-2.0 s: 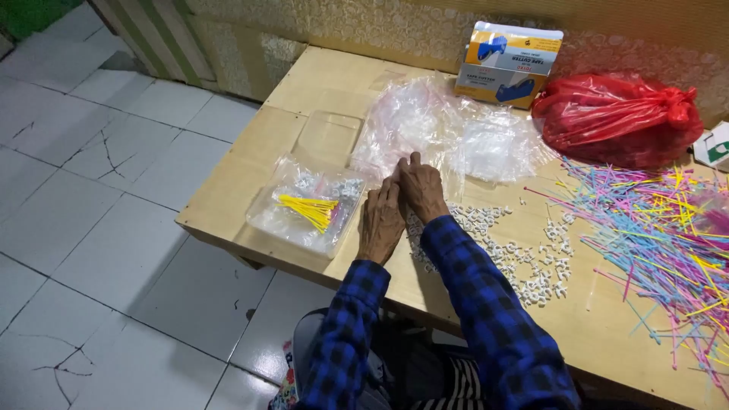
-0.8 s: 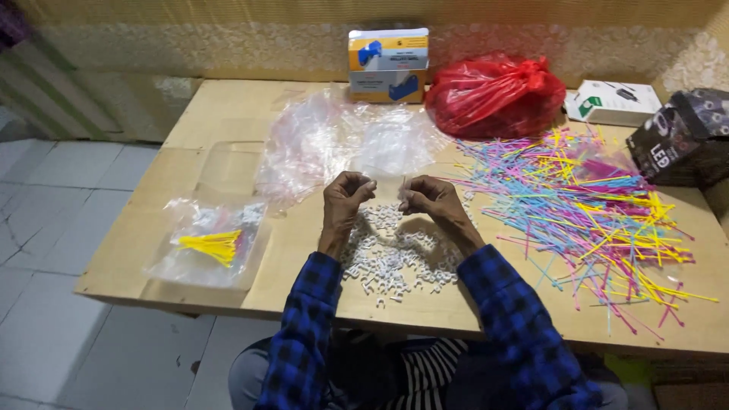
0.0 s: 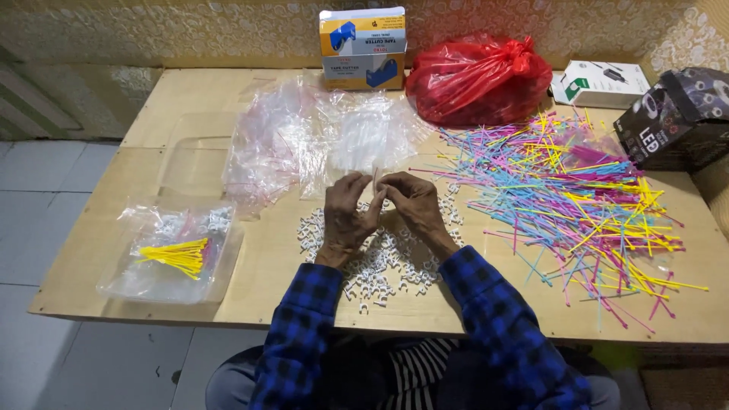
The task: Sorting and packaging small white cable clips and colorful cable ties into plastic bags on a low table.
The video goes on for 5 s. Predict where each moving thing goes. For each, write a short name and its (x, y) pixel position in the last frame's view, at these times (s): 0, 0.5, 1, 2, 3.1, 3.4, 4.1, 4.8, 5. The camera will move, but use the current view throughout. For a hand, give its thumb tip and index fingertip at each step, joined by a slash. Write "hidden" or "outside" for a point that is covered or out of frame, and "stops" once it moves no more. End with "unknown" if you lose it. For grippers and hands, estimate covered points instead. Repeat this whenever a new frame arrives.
left hand: (387, 191)/(373, 178) (365, 184)/(363, 181) (368, 194)/(376, 189) (372, 182)/(364, 179) (387, 196)/(377, 188) (382, 189)/(373, 183) (375, 180)/(363, 172) stops
right hand: (379, 186)/(376, 181) (384, 190)/(384, 186) (385, 190)/(387, 193) (389, 188)/(395, 161) (386, 187)/(387, 183) (390, 179)/(391, 169) (439, 179)/(436, 177) (418, 190)/(408, 179) (417, 196)/(411, 188)

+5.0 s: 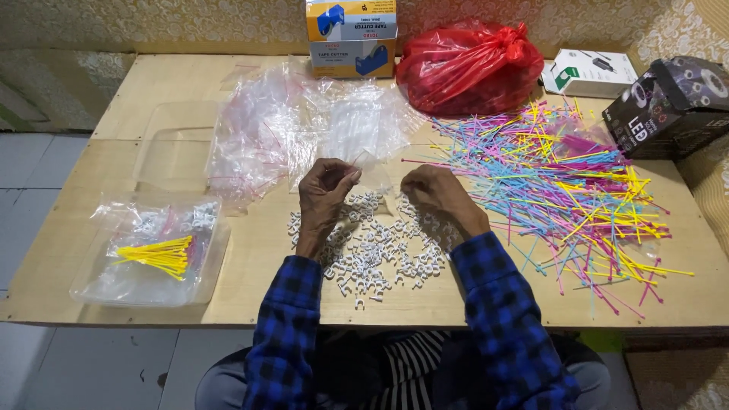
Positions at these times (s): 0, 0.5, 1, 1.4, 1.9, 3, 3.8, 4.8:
small clear zip bag: (374, 175) (370, 171) (371, 173) (370, 171) (371, 176) (355, 210) (372, 223) (375, 231)
handful of white cable clips: hidden hidden hidden hidden (411, 213) (384, 229) (382, 201) (372, 208)
left hand: (363, 172)/(349, 165) (360, 169)/(348, 164) (360, 169)/(349, 165) (358, 167)/(347, 163) (360, 172)/(351, 167) (354, 219)/(346, 212) (372, 223)/(363, 201) (377, 223)/(369, 202)
right hand: (407, 190)/(401, 181) (392, 207)/(401, 200) (401, 205)/(404, 201) (418, 192)/(417, 191) (413, 210)/(416, 204) (394, 247)/(378, 231) (385, 199)/(376, 179) (376, 205)/(372, 193)

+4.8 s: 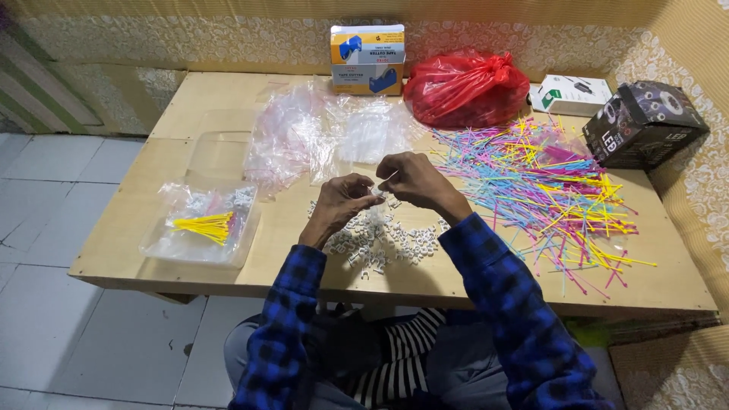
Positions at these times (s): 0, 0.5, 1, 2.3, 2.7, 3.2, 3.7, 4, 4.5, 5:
small clear zip bag: (379, 211) (377, 208) (360, 208) (368, 212) (351, 204) (351, 202) (360, 198) (357, 189) (353, 184) (351, 182)
left hand: (381, 203)/(376, 187) (376, 199)/(370, 186) (357, 196)/(352, 182) (366, 199)/(362, 185) (351, 192)/(342, 178) (354, 198)/(343, 180) (360, 191)/(342, 174) (353, 193)/(348, 185) (360, 187)/(351, 179) (360, 189)/(350, 177)
right hand: (381, 188)/(378, 179) (387, 195)/(382, 185) (380, 242)/(370, 223) (371, 193)/(361, 183) (392, 235)/(385, 223) (393, 225)/(385, 216) (361, 199)/(360, 195) (360, 187)/(358, 169) (355, 186)/(357, 172) (356, 179)/(356, 173)

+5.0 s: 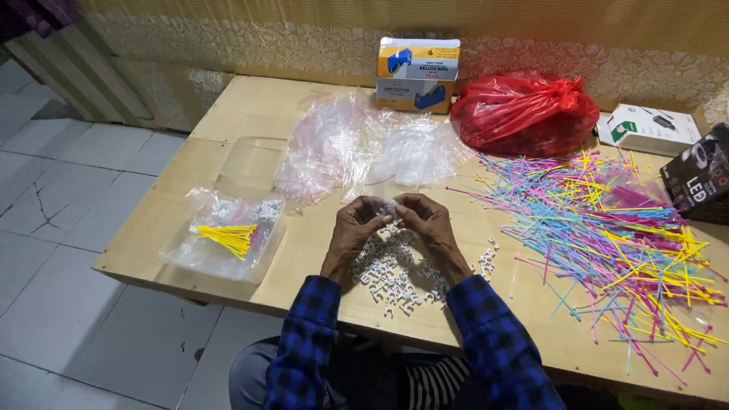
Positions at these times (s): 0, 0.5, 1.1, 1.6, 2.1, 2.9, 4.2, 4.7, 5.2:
small clear zip bag: (388, 208) (387, 210) (383, 215) (375, 215) (350, 217) (228, 197) (219, 199) stops
left hand: (398, 217)/(389, 203) (390, 208)/(384, 204) (383, 207)/(377, 204) (377, 203)/(372, 206) (342, 211)/(333, 208) (219, 199)/(211, 200) (241, 217)/(246, 212) (246, 210)/(241, 213) (331, 211)/(330, 215)
right hand: (395, 206)/(396, 198) (389, 210)/(392, 197) (390, 210)/(389, 201) (382, 220)/(385, 209) (358, 217)/(363, 208) (243, 213)/(237, 201) (254, 210)/(250, 204) (270, 208)/(270, 200) (335, 201)/(332, 191)

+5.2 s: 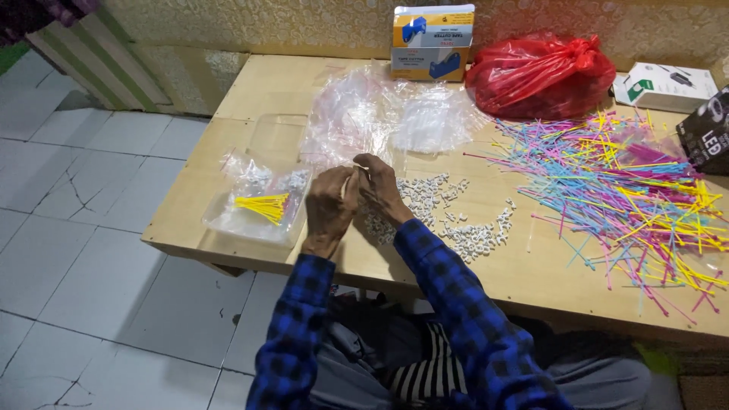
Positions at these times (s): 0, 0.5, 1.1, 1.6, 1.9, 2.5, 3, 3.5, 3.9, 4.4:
small clear zip bag: (371, 146) (376, 151) (383, 155) (391, 152) (394, 149) (400, 146) (396, 148) (409, 160) (400, 165) (399, 157)
left hand: (357, 173)/(357, 176) (363, 184)/(362, 176) (378, 181)/(379, 173) (389, 168)/(388, 163) (393, 156)/(393, 154) (389, 153)/(370, 135) (376, 147)/(361, 133) (381, 147)/(352, 125) (406, 166)/(396, 157) (389, 150)/(390, 153)
right hand: (357, 167)/(354, 157) (381, 168)/(381, 157) (390, 175)/(391, 169) (401, 172)/(399, 164) (403, 170)/(401, 157) (419, 140)/(416, 135) (425, 135)/(424, 132) (415, 149)/(418, 147) (400, 152)/(406, 152) (407, 147)/(407, 149)

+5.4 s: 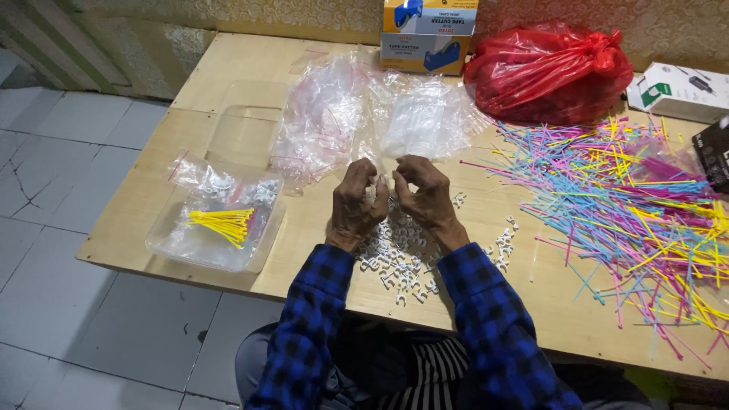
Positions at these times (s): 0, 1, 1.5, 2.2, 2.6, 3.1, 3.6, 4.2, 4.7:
small clear zip bag: (385, 171) (455, 205) (508, 219) (526, 224) (529, 229) (518, 235) (519, 236) (521, 237) (515, 234)
left hand: (379, 178)/(376, 179) (450, 225)/(455, 200) (488, 227)/(494, 227) (516, 235)/(518, 235) (518, 238)/(520, 238) (505, 245)/(511, 243) (505, 246)/(510, 246) (508, 247)/(514, 247) (501, 246)/(509, 245)
right hand: (395, 172)/(395, 170) (475, 201)/(463, 194) (570, 227)/(552, 211) (615, 229)/(606, 220) (633, 211)/(622, 203) (566, 224)/(565, 218) (587, 239)/(582, 233) (608, 225)/(606, 221) (605, 229)/(596, 221)

